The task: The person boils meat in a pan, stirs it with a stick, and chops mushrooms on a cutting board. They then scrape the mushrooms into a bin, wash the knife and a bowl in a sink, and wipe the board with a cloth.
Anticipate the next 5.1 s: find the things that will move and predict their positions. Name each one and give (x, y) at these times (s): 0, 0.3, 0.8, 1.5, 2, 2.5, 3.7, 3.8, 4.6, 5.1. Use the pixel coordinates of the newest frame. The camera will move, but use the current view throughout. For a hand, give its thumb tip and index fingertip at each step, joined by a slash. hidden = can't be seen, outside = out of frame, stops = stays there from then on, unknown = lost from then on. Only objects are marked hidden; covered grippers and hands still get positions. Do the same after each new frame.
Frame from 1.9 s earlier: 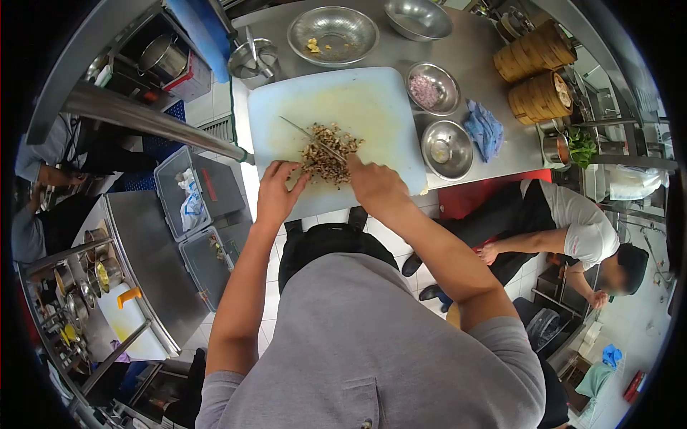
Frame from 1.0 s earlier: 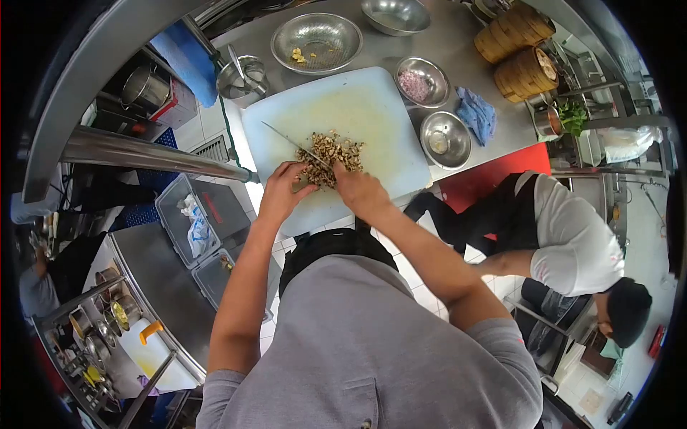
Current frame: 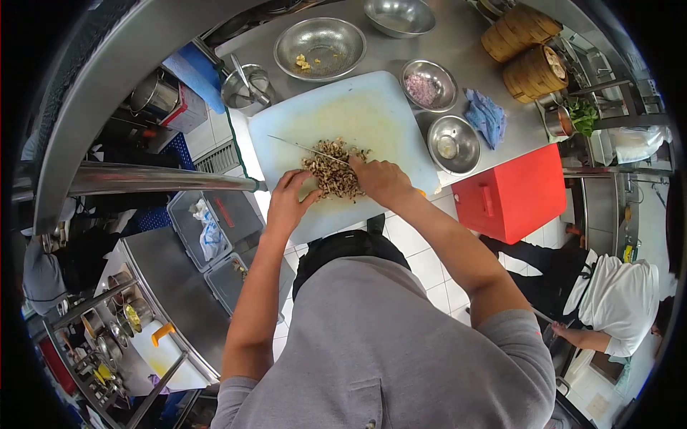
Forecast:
chef's knife with orange handle: (327, 156) (319, 160) (317, 171) (349, 151) (364, 169) (362, 169) (356, 161) (351, 161) (333, 157) (342, 152)
pile of chopped mushrooms: (336, 169) (336, 169) (336, 169) (338, 170) (341, 165) (352, 172) (337, 171) stops
left hand: (319, 192)/(310, 175) (319, 187)/(309, 171) (311, 185)/(306, 172) (336, 190)/(333, 173) (366, 183)/(352, 150) (362, 206)/(351, 164) (317, 169)/(307, 150) (313, 172)/(303, 151) (318, 199)/(312, 173) (332, 190)/(325, 172)
right hand: (367, 176)/(365, 170) (356, 187)/(355, 180) (349, 200)/(351, 195) (364, 178)/(368, 184) (386, 175)/(376, 187) (390, 195)/(404, 180) (380, 198)/(382, 193) (373, 197)/(376, 192) (349, 192)/(354, 190) (371, 188)/(373, 182)

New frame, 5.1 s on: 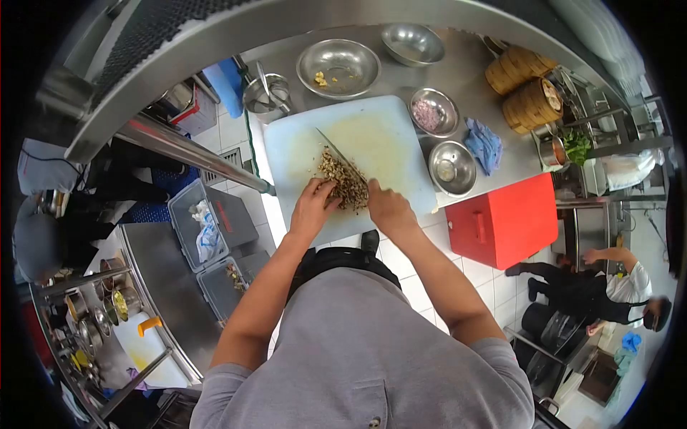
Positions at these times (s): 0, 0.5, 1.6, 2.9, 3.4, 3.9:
chef's knife with orange handle: (351, 165) (370, 159) (334, 166) (322, 174) (335, 165) (338, 157)
left hand: (338, 199)/(333, 182) (337, 175)/(336, 157) (315, 194)/(317, 185) (309, 215)/(308, 203) (332, 205)/(331, 200) (331, 199)/(327, 195)
right hand: (375, 200)/(377, 195) (388, 193)/(391, 190) (349, 204)/(353, 202) (328, 214)/(336, 210) (363, 196)/(365, 193) (374, 183)/(373, 177)

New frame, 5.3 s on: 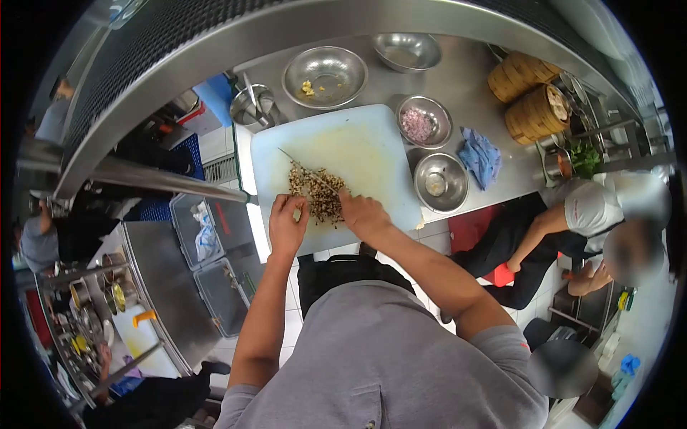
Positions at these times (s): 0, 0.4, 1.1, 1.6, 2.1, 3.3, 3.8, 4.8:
chef's knife with orange handle: (320, 178) (325, 181) (322, 182) (309, 185) (315, 184) (314, 192) (306, 186) (303, 191)
left hand: (305, 205)/(303, 201) (319, 236)/(306, 225) (308, 233)/(297, 223) (291, 218)/(284, 209) (286, 223)/(282, 215) (295, 221)/(292, 215) (290, 228)/(288, 222) (283, 222)/(279, 215)
right hand: (350, 207)/(350, 201) (366, 201)/(363, 193) (352, 207)/(353, 197) (334, 218)/(340, 207) (346, 211)/(346, 202) (338, 219)/(341, 210) (332, 219)/(336, 212) (327, 220)/(331, 212)

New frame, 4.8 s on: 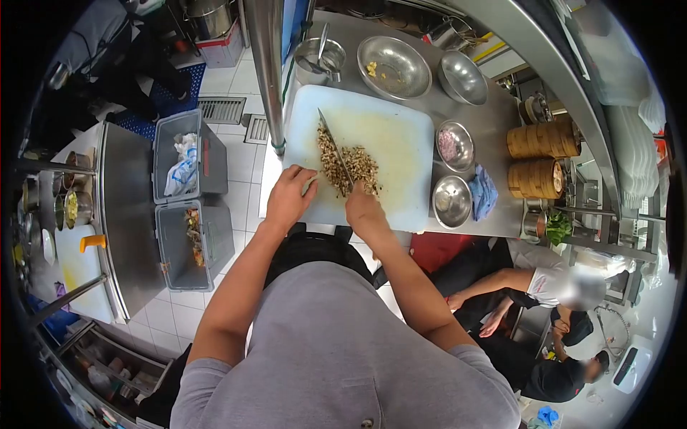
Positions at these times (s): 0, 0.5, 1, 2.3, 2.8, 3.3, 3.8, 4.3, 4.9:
chef's knife with orange handle: (341, 160) (386, 174) (393, 206) (449, 215) (366, 124) (407, 168) (404, 184) (378, 180) (371, 163)
pile of chopped mushrooms: (347, 166) (347, 166) (353, 170) (353, 168) (353, 168) (367, 178) (367, 180) (359, 178) (354, 172)
left hand: (315, 183)/(313, 173) (380, 230)/(386, 195) (389, 180)/(384, 147) (365, 195)/(365, 165) (354, 207)/(349, 181) (336, 179)/(315, 156) (371, 175)/(353, 152) (364, 174)/(355, 150) (358, 183)/(357, 161)
right hand: (355, 197)/(359, 191) (408, 177)/(379, 193) (418, 210)/(398, 234) (453, 230)/(457, 221) (391, 136)/(392, 133) (443, 170)/(440, 164) (406, 218)/(408, 201) (377, 214)/(381, 206) (379, 204)/(381, 199)

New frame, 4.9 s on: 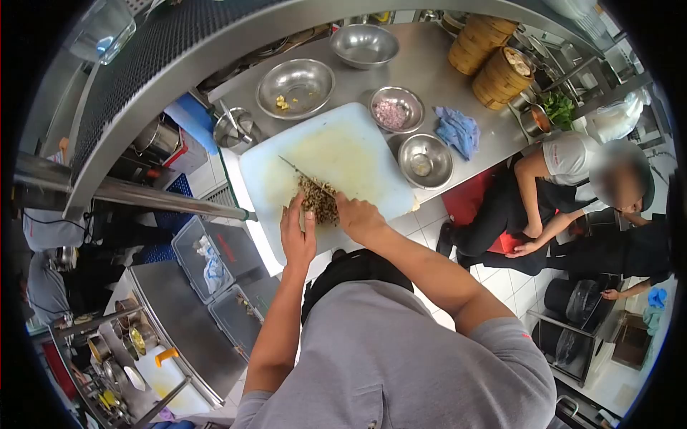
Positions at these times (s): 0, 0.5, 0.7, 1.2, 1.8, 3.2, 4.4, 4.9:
chef's knife with orange handle: (318, 184) (311, 187) (315, 189) (316, 192) (322, 187) (302, 195) (305, 193) (310, 188)
left hand: (308, 211)/(299, 193) (296, 213)/(292, 196) (303, 214)/(299, 203) (308, 216)/(305, 209) (310, 213)/(309, 208) (286, 214)/(282, 206) (290, 218)/(284, 209) (295, 220)/(288, 211)
right hand: (346, 213)/(347, 206) (340, 217)/(342, 212) (338, 217)/(340, 212) (326, 215)/(330, 212) (343, 212)/(343, 204) (328, 219)/(328, 212) (336, 210)/(337, 205) (347, 200)/(345, 193)

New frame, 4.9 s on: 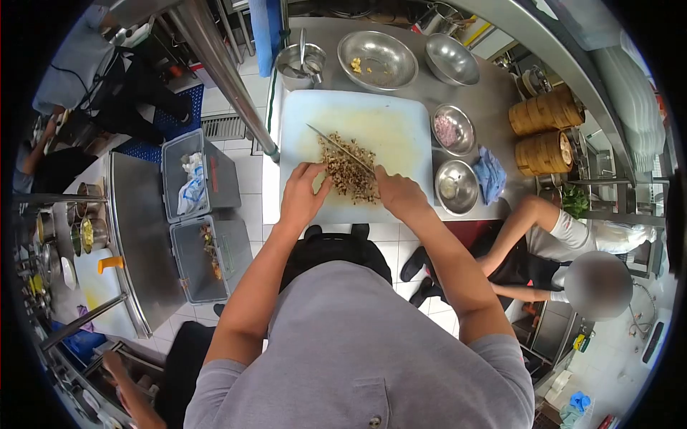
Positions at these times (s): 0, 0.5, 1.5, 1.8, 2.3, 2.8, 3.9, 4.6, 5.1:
chef's knife with orange handle: (353, 157) (355, 161) (394, 168) (395, 170) (401, 168) (366, 179) (420, 211) (435, 222) (374, 231)
pile of chopped mushrooms: (349, 168) (349, 168) (349, 168) (349, 168) (349, 168) (355, 160) (389, 178) (395, 174) (395, 174)
left hand: (329, 180)/(325, 168) (332, 187)/(328, 177) (389, 222)/(392, 186) (395, 209)/(390, 175) (369, 179)/(356, 150) (411, 211)/(404, 182) (366, 167)/(362, 146) (380, 194)/(380, 166) (379, 165)/(370, 147)
right hand: (384, 186)/(383, 178) (383, 197)/(383, 188) (410, 171)/(388, 193) (417, 172)/(386, 195) (414, 198)/(417, 197) (394, 210)/(412, 196) (428, 241)/(434, 233) (448, 251)/(455, 238) (394, 246)/(395, 244)

